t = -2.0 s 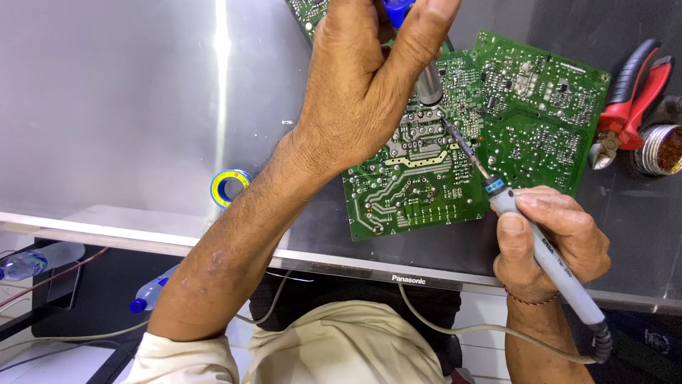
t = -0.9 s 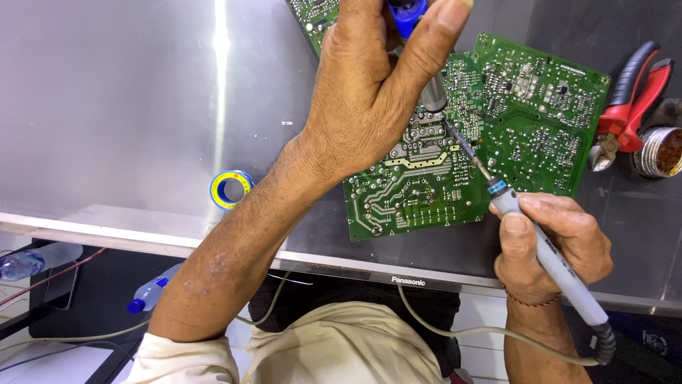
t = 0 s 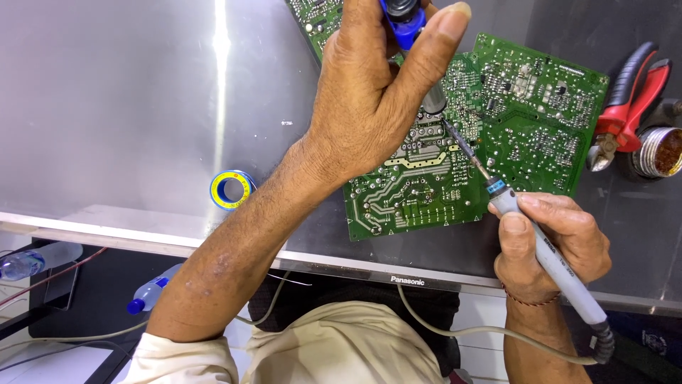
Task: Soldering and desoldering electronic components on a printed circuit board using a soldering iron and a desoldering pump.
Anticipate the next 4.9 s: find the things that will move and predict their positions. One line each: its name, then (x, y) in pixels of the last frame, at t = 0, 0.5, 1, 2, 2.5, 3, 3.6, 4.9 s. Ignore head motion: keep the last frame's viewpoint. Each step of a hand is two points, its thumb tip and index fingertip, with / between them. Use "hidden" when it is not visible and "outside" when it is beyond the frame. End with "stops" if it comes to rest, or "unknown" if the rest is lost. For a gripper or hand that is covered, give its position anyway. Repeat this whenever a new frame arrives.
blue and silver desoldering pump: (413, 50) (396, 41) (396, 42) (397, 44) (268, 31) (361, 6) (372, 49) (392, 72)
left hand: (452, 23)/(426, 8) (419, 8)/(412, 2) unknown

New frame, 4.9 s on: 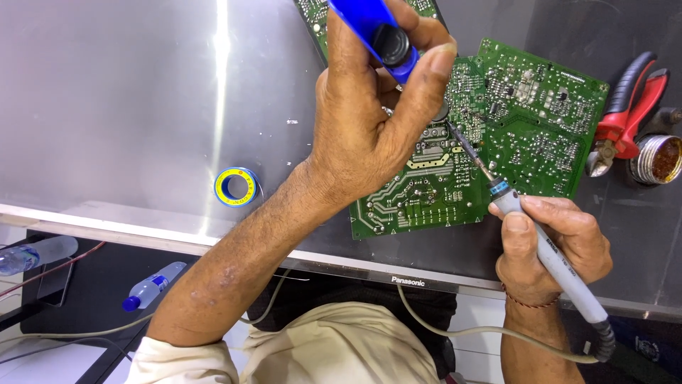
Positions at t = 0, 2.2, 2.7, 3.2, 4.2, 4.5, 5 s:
grey-handled soldering iron: (535, 237) (549, 246) (551, 252) (538, 244) (513, 280) (574, 280) (600, 204)
blue and silver desoldering pump: (405, 73) hidden hidden hidden (321, 106) (306, 85) (315, 71)
right hand: (516, 212)/(527, 209) (526, 221)/(542, 210) (531, 230)/(546, 216) (517, 219)/(535, 206) (508, 268)/(500, 254) (569, 261)/(569, 252) (592, 191)/(597, 183)

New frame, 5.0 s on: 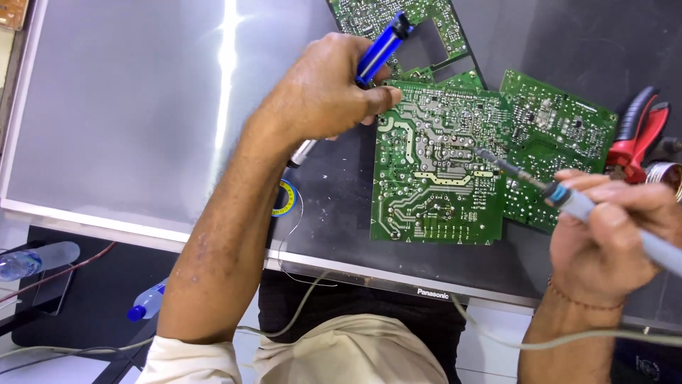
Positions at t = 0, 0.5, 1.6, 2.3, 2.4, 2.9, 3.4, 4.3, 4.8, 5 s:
grey-handled soldering iron: (607, 221) (552, 252) (535, 248) (534, 245) (535, 245) (531, 246) (529, 244) (529, 244) (535, 242) (535, 243)
right hand: (600, 209)/(605, 202) (534, 233)/(544, 224) (516, 228)/(528, 221) (514, 223)/(528, 219) (515, 223)/(529, 219) (509, 229)/(525, 223) (510, 229)/(524, 222) (508, 227)/(522, 219) (515, 220)/(527, 217) (515, 221)/(528, 220)

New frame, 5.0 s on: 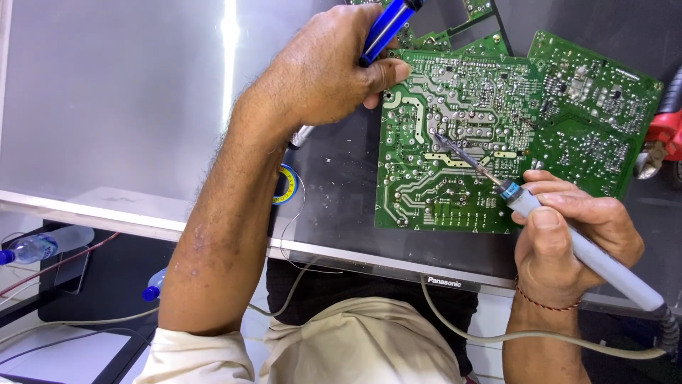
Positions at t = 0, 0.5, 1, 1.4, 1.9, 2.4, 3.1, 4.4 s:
grey-handled soldering iron: (563, 233) (560, 234) (557, 238) (559, 239) (556, 235) (551, 243) (492, 278) (594, 199)
right hand: (540, 208)/(555, 206) (538, 209)/(551, 206) (533, 211)/(547, 206) (534, 214)/(548, 209) (537, 210)/(552, 206) (526, 222)/(546, 214) (473, 244)/(486, 250) (575, 170)/(576, 191)

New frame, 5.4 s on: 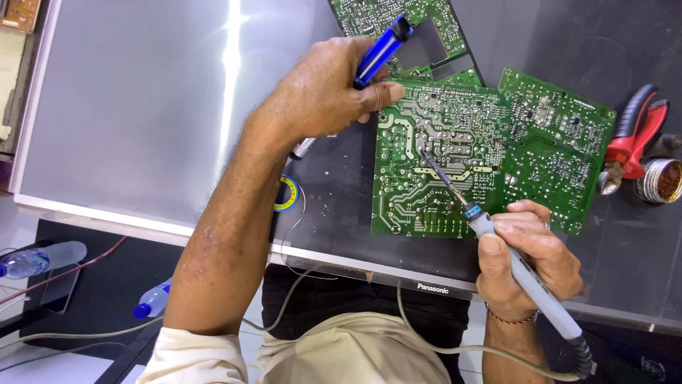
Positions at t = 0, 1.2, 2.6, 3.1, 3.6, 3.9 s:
grey-handled soldering iron: (510, 260) (508, 254) (515, 255) (542, 236) stops
blue and silver desoldering pump: (352, 91) (317, 26) (400, 20) (407, 57) (408, 65) (404, 65)
left hand: (402, 91)/(377, 89) outside/(345, 24) outside (462, 42)/(442, 0) (460, 44)/(429, 51) (459, 38)/(422, 57)
right hand: (488, 238)/(502, 237) (488, 233)/(501, 231) (499, 231)/(510, 228) (526, 209)/(527, 210) stops

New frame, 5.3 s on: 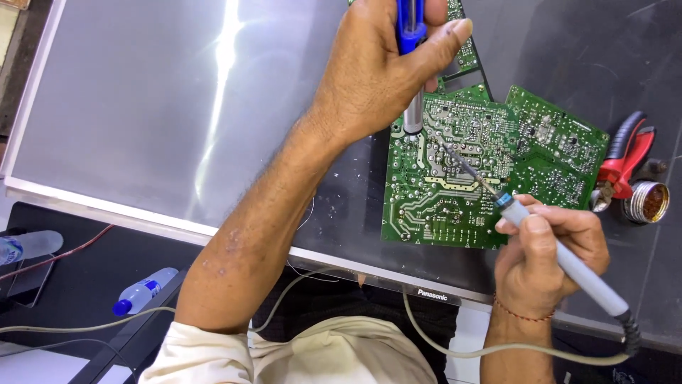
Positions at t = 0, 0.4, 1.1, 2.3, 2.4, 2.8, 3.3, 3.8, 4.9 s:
grey-handled soldering iron: (548, 242) (556, 241) (596, 157) (567, 158) (567, 157) (565, 167) (554, 186) (553, 199) (531, 223)
blue and silver desoldering pump: (411, 51) (360, 33) (377, 42) (414, 47) (415, 48) (418, 50) stops
left hand: (463, 27)/(436, 30) (419, 10)/(393, 36) (436, 9)/(406, 36) (468, 23)/(457, 28) (469, 22)/(459, 30) (473, 29)/(462, 41) (473, 28)/(460, 45) (473, 27)/(455, 40) (477, 27)/(454, 33)
right hand: (535, 216)/(543, 214) (552, 222)/(547, 219) (587, 134)/(577, 151) (558, 134)/(553, 151) (557, 134)/(554, 152) (550, 143)/(549, 148) (536, 170)/(537, 160) (541, 176)/(544, 181) (511, 200)/(522, 198)

